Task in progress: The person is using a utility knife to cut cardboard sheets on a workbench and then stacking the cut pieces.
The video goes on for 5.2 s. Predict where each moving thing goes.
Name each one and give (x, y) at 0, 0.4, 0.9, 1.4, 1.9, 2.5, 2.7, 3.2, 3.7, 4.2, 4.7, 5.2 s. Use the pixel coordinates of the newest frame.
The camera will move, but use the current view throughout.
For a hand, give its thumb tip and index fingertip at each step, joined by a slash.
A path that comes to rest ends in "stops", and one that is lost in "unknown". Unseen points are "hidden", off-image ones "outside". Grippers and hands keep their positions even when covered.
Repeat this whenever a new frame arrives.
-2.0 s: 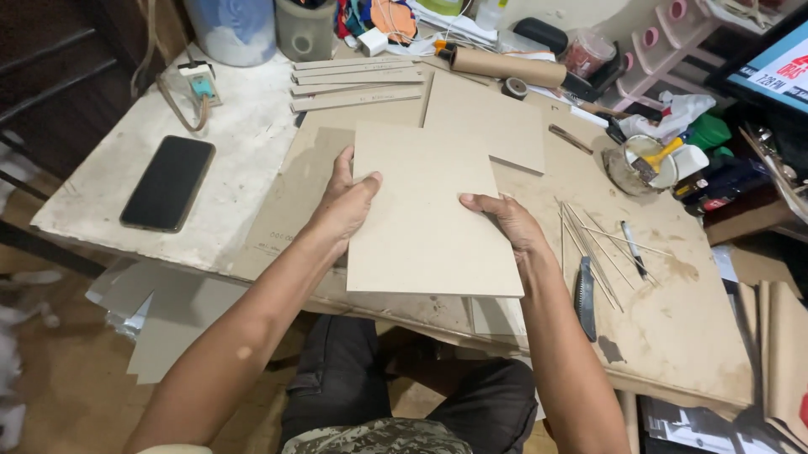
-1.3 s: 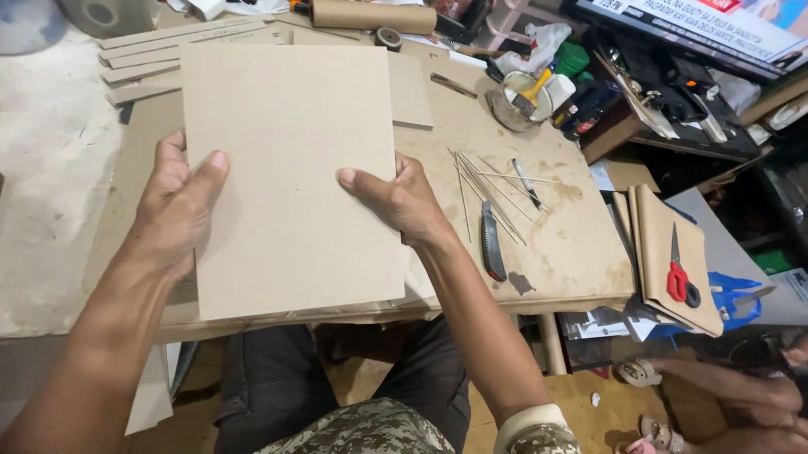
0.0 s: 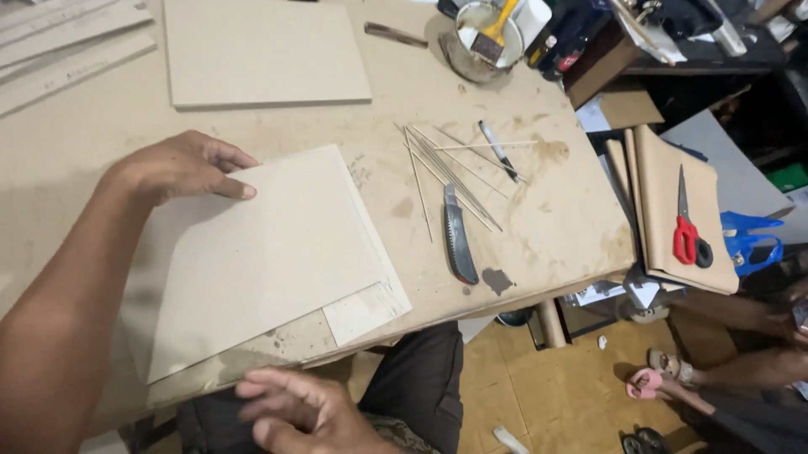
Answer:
stack of cardboard sheets: (259, 259) (258, 255) (223, 260) (220, 261) (221, 250) (208, 253) (210, 253) (218, 256) (219, 254) (221, 254) (191, 258) (211, 263)
left hand: (251, 195)/(259, 175) (251, 194)/(257, 172) (42, 284)/(50, 258) (117, 406)/(121, 369) (97, 419)/(135, 371) (115, 448)/(134, 378) (140, 438)/(153, 371) (156, 407)/(154, 341) (163, 452)/(190, 374) (28, 409)/(80, 345) (126, 346)/(133, 295) (169, 348)/(167, 289)
right hand: (263, 422)/(249, 373) (260, 328)/(254, 293) (253, 330)/(248, 294) (260, 328)/(252, 298) (263, 322)/(255, 288) (257, 323)/(244, 296) (258, 323)/(245, 296) (261, 323)/(247, 292) (264, 318)/(248, 294) (266, 321)/(248, 291) (256, 321)/(249, 289) (275, 317)/(277, 284)

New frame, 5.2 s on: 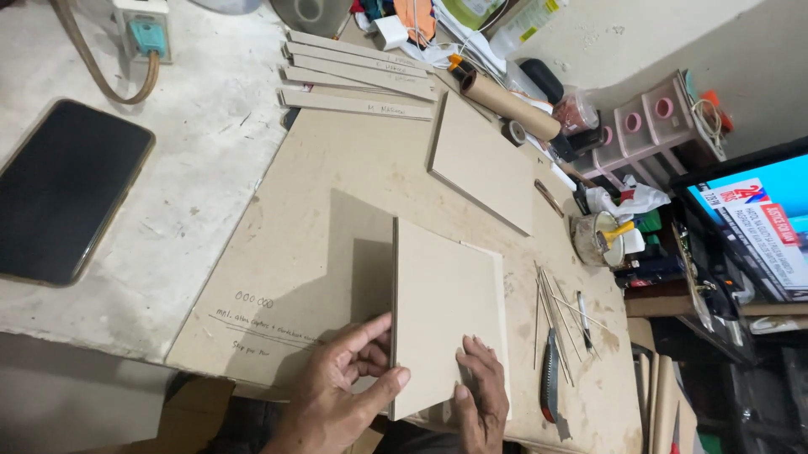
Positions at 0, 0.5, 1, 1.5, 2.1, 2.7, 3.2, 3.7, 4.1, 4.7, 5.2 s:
stack of cardboard sheets: (436, 315) (444, 323) (454, 332) (456, 335) (414, 299) (521, 243) (442, 259) (445, 253) (444, 258) (430, 254) (453, 252)
left hand: (403, 374)/(390, 315) (411, 386)/(395, 326) (426, 402)/(402, 333) (426, 406)/(394, 335) (352, 337)/(342, 288) (470, 212)/(447, 122) (406, 255)/(392, 211) (412, 265)/(389, 225) (430, 252)/(378, 197) (387, 257)/(372, 227) (434, 232)/(412, 204)
right hand: (461, 386)/(457, 355) (490, 359)/(493, 344) (514, 354)/(513, 340) (524, 359)/(526, 357) (562, 359)/(557, 361) (624, 338)/(636, 331) (471, 303)/(496, 253) (480, 279)/(472, 265) (484, 277)/(475, 259) (486, 287)/(467, 267) (508, 250)/(498, 237)

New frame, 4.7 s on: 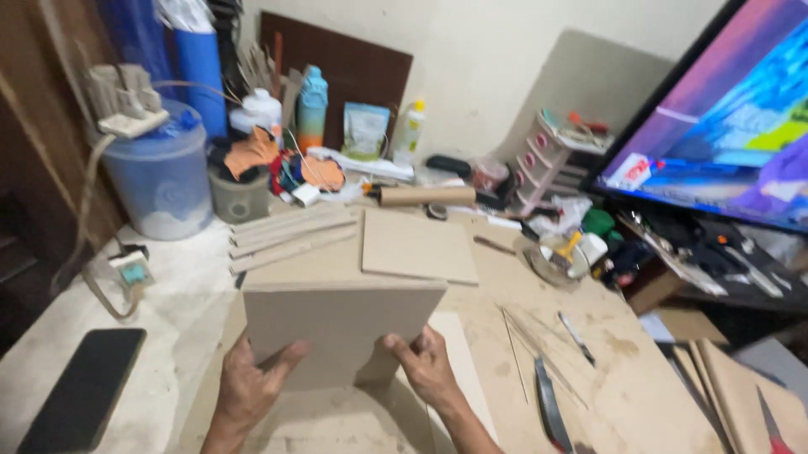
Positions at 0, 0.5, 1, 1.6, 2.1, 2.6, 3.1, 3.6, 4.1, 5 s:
stack of cardboard sheets: (338, 332) (355, 323) (353, 349) (349, 352) (356, 341) (346, 303) (347, 315) (398, 365) (414, 394) (378, 403)
left hand: (301, 347)/(291, 330) (306, 313)/(299, 302) (289, 321)/(264, 295) (293, 325)/(260, 298) (297, 322)/(270, 291) (314, 323)/(298, 300) (309, 345)/(297, 315) (379, 326)/(368, 282) (399, 343)/(406, 307) (386, 353)/(391, 340)
right hand: (387, 339)/(382, 331) (407, 304)/(409, 298) (388, 314)/(391, 313) (379, 317)/(383, 316) (388, 310)/(394, 306) (403, 325)/(402, 312) (406, 341)/(407, 333) (432, 382)/(428, 379) (450, 423)/(451, 398) outside

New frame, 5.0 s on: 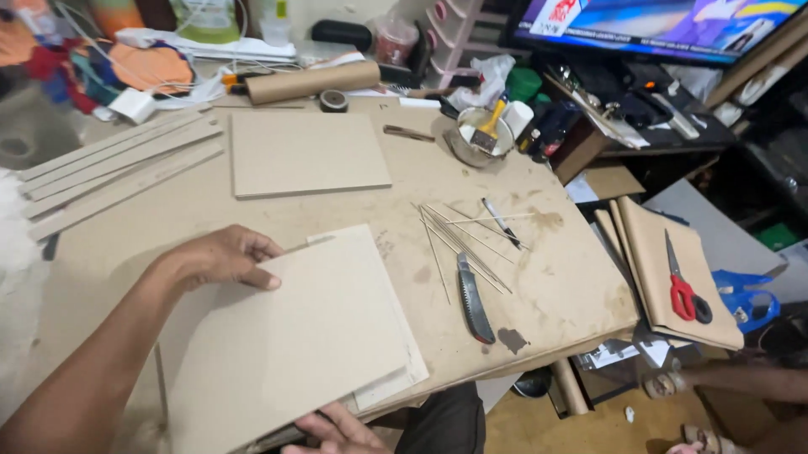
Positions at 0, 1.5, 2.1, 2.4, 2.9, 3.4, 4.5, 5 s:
stack of cardboard sheets: (280, 340) (288, 329) (271, 322) (269, 313) (267, 306) (263, 303) (263, 313) (276, 312)
utility knife: (473, 299) (473, 299) (467, 295) (481, 291) (406, 277) (373, 256) (388, 308) (414, 382)
left hand: (278, 285)/(287, 267) (272, 279)/(280, 240) (361, 316)/(339, 250) (369, 320)/(342, 243) (373, 325)/(342, 248) (371, 329)/(343, 246) (365, 327)/(341, 244) (373, 331)/(342, 243)
right hand: (330, 437)/(316, 396) (293, 366)/(304, 333) (457, 310)/(479, 292) (474, 311)/(497, 278) (404, 286)/(406, 266) (378, 270)/(380, 243) (401, 333)/(393, 296) (427, 421)/(422, 374)

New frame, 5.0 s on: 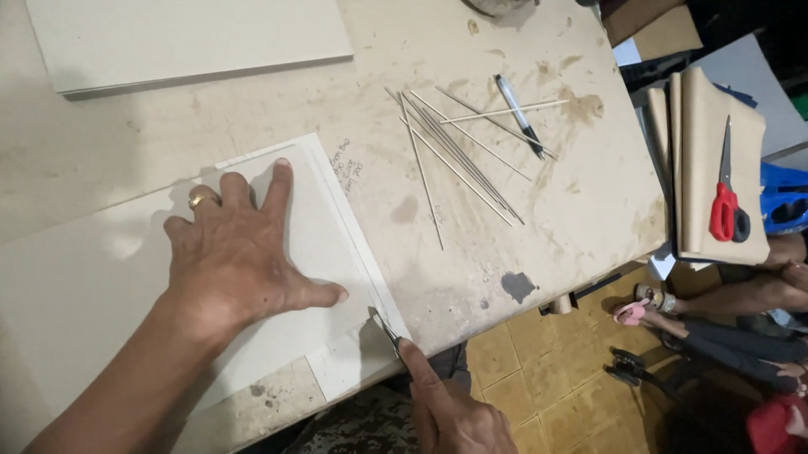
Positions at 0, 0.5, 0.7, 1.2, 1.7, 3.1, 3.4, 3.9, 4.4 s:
utility knife: (399, 348) (410, 345) (391, 267) (324, 192) (322, 191) (363, 248) (323, 192) (317, 191) (370, 292)
right hand: (415, 394)/(409, 342) (433, 392)/(425, 350) (402, 305)/(404, 256) (337, 221)/(333, 169) (333, 216)/(329, 166) (374, 282)/(373, 227) (335, 221)/(330, 166) (331, 215)/(324, 162) (388, 332)/(371, 271)

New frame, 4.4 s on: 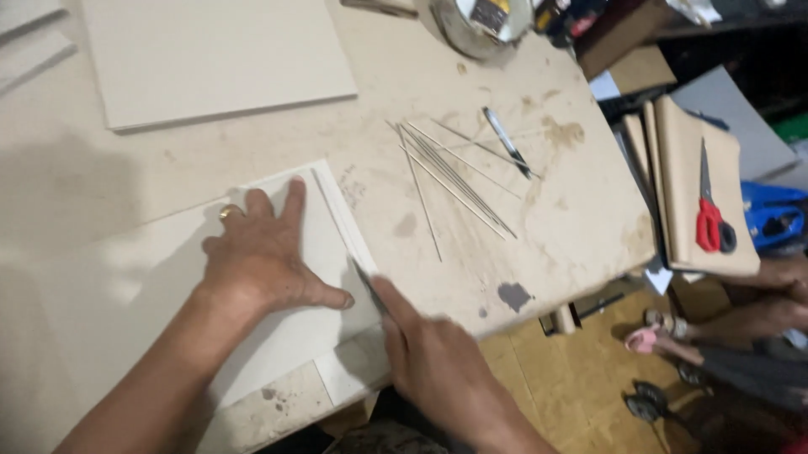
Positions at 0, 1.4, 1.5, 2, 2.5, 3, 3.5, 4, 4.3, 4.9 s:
utility knife: (374, 293) (352, 219) (341, 211) (333, 206) (393, 340) (404, 364) (360, 234) (338, 213) (332, 206) (403, 362)
right hand: (391, 332)/(374, 277) (363, 258)/(363, 210) (353, 246)/(351, 201) (342, 233)/(337, 192) (409, 390)/(403, 331) (417, 417)/(412, 358) (369, 271)/(370, 223) (347, 240)/(343, 197) (344, 236)/(338, 189) (419, 418)/(417, 356)

